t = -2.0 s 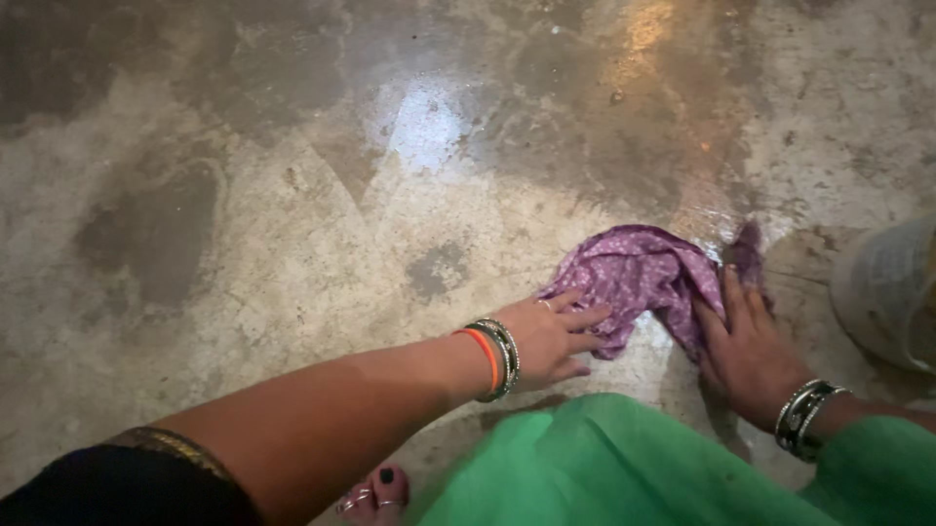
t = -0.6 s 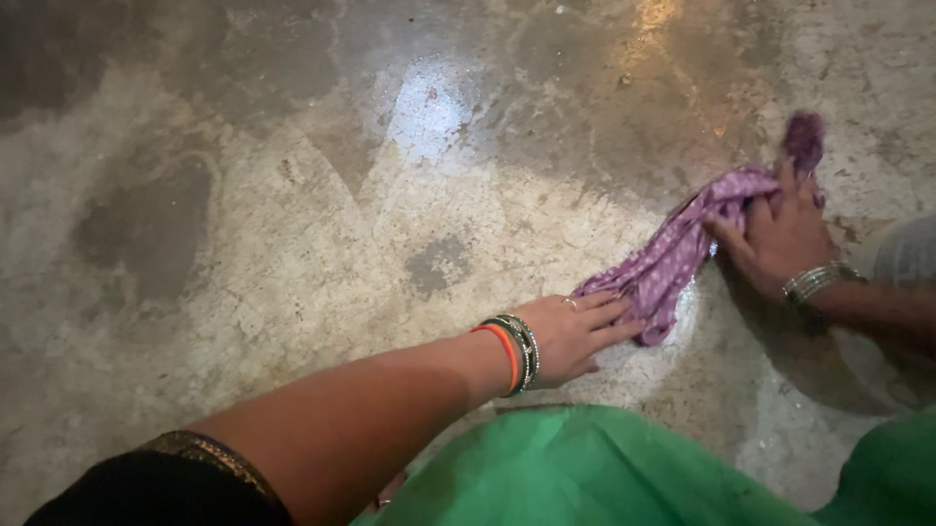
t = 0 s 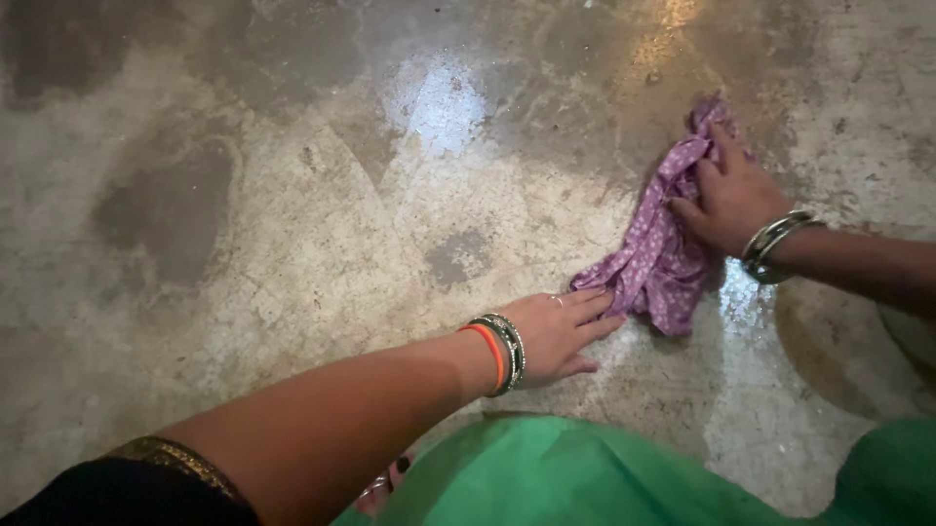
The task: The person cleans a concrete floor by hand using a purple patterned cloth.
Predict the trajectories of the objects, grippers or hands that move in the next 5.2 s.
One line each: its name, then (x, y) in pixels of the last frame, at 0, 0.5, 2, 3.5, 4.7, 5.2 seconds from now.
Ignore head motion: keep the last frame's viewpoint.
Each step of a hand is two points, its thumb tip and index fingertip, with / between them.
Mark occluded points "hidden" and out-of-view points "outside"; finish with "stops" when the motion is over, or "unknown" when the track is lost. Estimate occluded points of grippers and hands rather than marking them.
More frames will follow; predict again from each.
purple patterned cloth: (665, 237) (628, 255) (522, 281) (439, 217) (367, 189) (551, 163)
left hand: (592, 369)/(619, 316) (566, 361)/(587, 325) (434, 322)/(452, 301) (425, 272)/(426, 220) (391, 266)/(363, 214) (538, 294)/(537, 231)
right hand: (673, 204)/(706, 165) (622, 202)/(636, 183) (562, 352)/(552, 290) (450, 249)/(461, 210) (386, 224)/(397, 177) (576, 176)/(611, 149)

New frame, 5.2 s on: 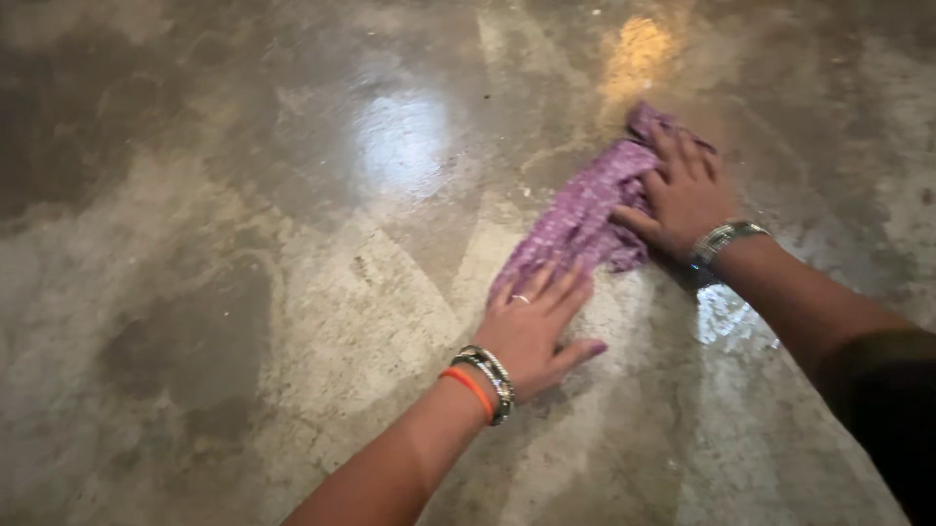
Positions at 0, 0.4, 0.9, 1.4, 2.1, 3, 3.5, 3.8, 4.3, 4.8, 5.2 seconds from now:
purple patterned cloth: (592, 207) (641, 281) (510, 235) (484, 300) (508, 305) (453, 277) (610, 281) (666, 324) (548, 305) (654, 337) (664, 313)
left hand: (599, 346)/(588, 279) (578, 364)/(593, 313) (469, 305)/(476, 280) (464, 327)/(435, 263) (476, 345)/(460, 287) (457, 345)/(425, 285) (586, 368)/(594, 304) (610, 404)/(621, 343) (512, 355)/(532, 313) (583, 397)/(608, 354) (591, 404)/(613, 354)
right hand: (616, 218)/(645, 188) (642, 310)/(684, 289) (505, 262)/(536, 212) (535, 259)/(570, 232) (546, 293)/(570, 232) (435, 209)/(422, 166) (656, 222)/(674, 156) (714, 303)/(781, 262) (583, 262)/(605, 198) (715, 324)/(777, 278) (716, 246)/(767, 185)

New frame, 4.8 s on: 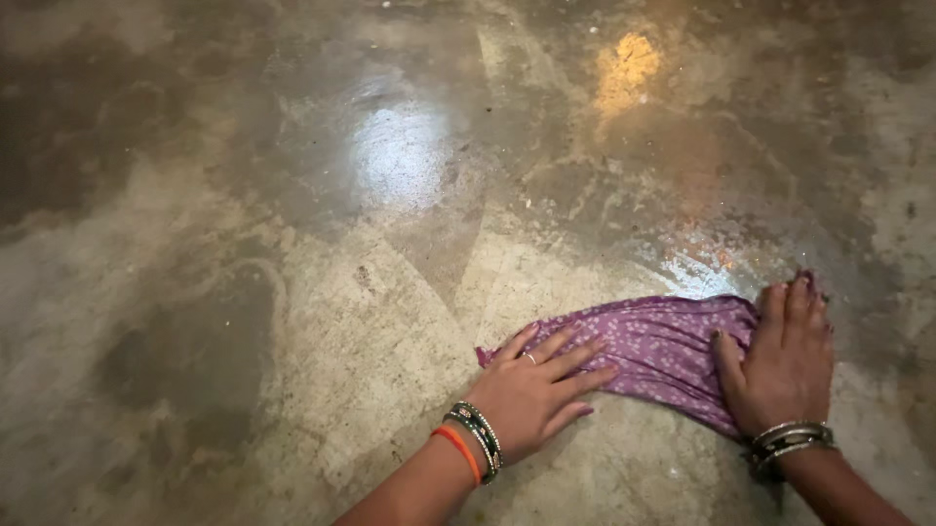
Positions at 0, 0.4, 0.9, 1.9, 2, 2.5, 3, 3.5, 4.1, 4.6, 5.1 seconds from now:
purple patterned cloth: (661, 348) (671, 324) (537, 301) (634, 336) (655, 338) (648, 344) (512, 316) (571, 354) (498, 348) (528, 363) (499, 341)
left hand: (591, 413)/(615, 367) (599, 419)/(621, 368) (530, 367)/(529, 310) (583, 420)/(586, 343) (592, 419)/(591, 342) (581, 423)/(584, 349) (528, 428)/(536, 370) (521, 431)/(530, 374) (514, 437)/(518, 391) (494, 447)/(509, 397) (486, 443)/(500, 399)
right hand: (721, 333)/(784, 285) (722, 254)/(772, 191) (560, 316)/(555, 253) (648, 369)/(665, 287) (665, 321)/(676, 249) (661, 323)/(672, 258) (507, 300)/(494, 241) (590, 355)/(622, 295) (508, 367)/(478, 318) (507, 312)/(490, 259) (470, 271)/(464, 221)

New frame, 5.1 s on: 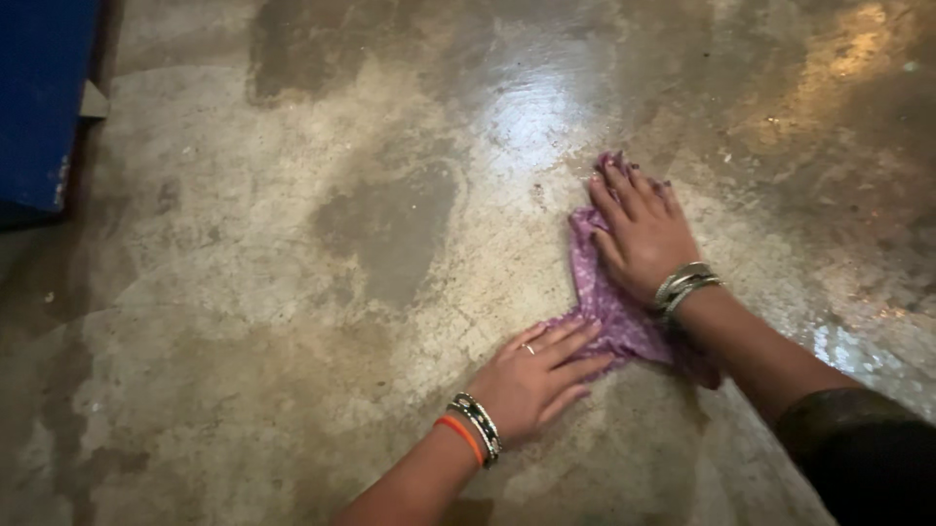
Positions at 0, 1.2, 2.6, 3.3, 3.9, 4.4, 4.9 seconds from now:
purple patterned cloth: (611, 300) (610, 325) (815, 373) (599, 240) (681, 207) outside outside
left hand: (584, 391)/(605, 354) (549, 334)/(566, 306) (763, 410)/(806, 365) (592, 293)/(599, 252) (643, 288)/(671, 225) (879, 350)/outside (866, 382)/(931, 345)
right hand: (590, 227)/(593, 175) (622, 325)/(636, 267) (814, 429)/(908, 390) (617, 267)/(621, 200) (720, 191)/(740, 113) outside outside

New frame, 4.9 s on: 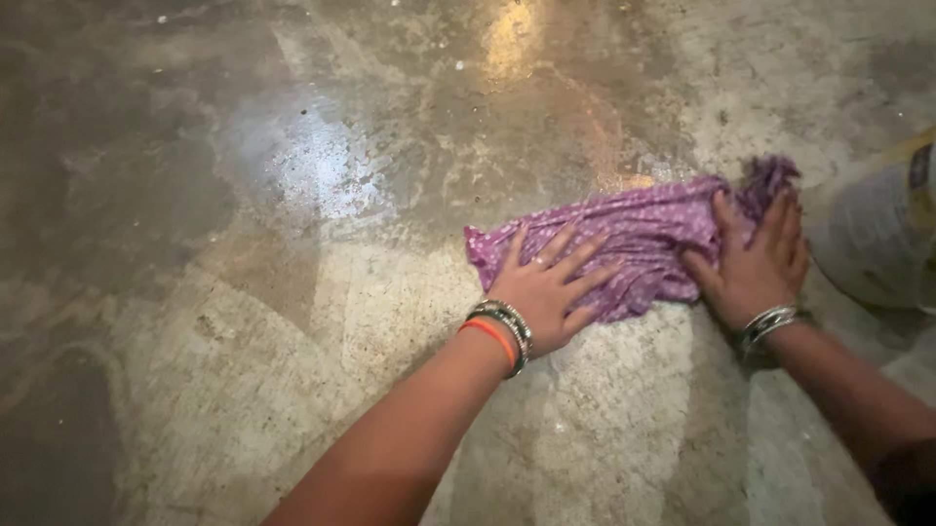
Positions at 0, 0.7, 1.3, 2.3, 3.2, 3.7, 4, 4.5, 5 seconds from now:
purple patterned cloth: (636, 244) (511, 303) (479, 295) (550, 319) (530, 308) (506, 304) (394, 324) (487, 327) (450, 316)
left hand: (593, 311)/(617, 264) (476, 360)/(491, 323) (475, 347)/(460, 284) (466, 360)/(506, 315) (444, 385)/(497, 342) (412, 359)/(456, 322) (338, 357)/(351, 315) (436, 381)/(446, 333) (413, 360)/(423, 310)
right hand: (684, 254)/(725, 194) (537, 378)/(536, 288) (480, 312)/(501, 252) (578, 302)/(635, 252) (561, 286)/(599, 227) (521, 275)/(570, 221) (413, 340)/(415, 274) (497, 287)/(511, 226) (461, 297)/(462, 234)

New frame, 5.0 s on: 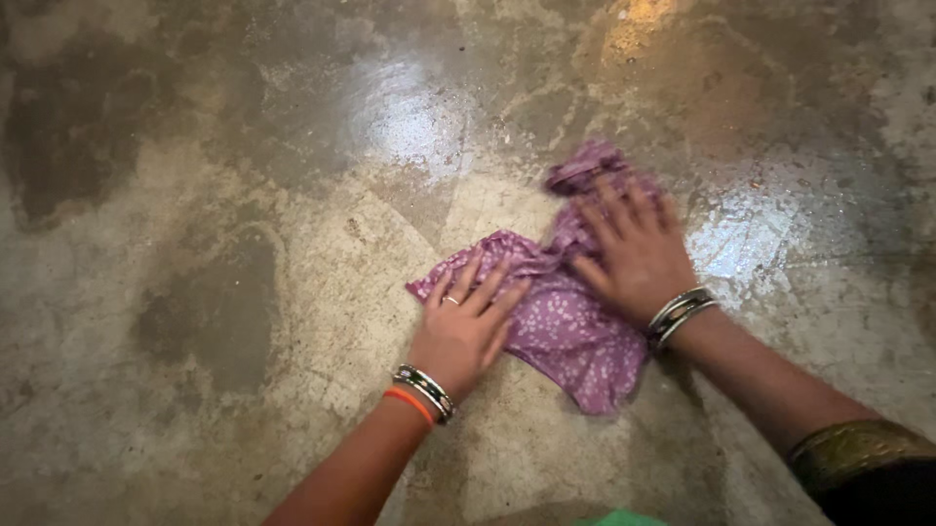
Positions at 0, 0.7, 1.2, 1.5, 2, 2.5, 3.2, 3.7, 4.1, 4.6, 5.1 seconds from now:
purple patterned cloth: (556, 285) (529, 247) (641, 303) (549, 260) (664, 304) (513, 238) (465, 282) (351, 407) (482, 290) (497, 261) (638, 178)
left hand: (515, 325)/(529, 277) (504, 289)/(505, 240) (586, 395)/(602, 342) (531, 345)/(533, 298) (619, 412)/(631, 349) (491, 301)/(483, 260) (444, 294)/(432, 248) (327, 436)/(319, 384) (531, 372)/(504, 305) (472, 321)/(509, 294) (626, 256)/(640, 202)
right hand: (567, 266)/(575, 200) (540, 285)/(548, 220) (637, 339)/(671, 276) (560, 298)/(574, 241) (668, 333)/(701, 273) (531, 271)/(541, 209) (475, 312)/(477, 249) (386, 463)/(361, 411) (579, 331)/(503, 294) (586, 298)/(527, 264) (762, 200)/(694, 154)

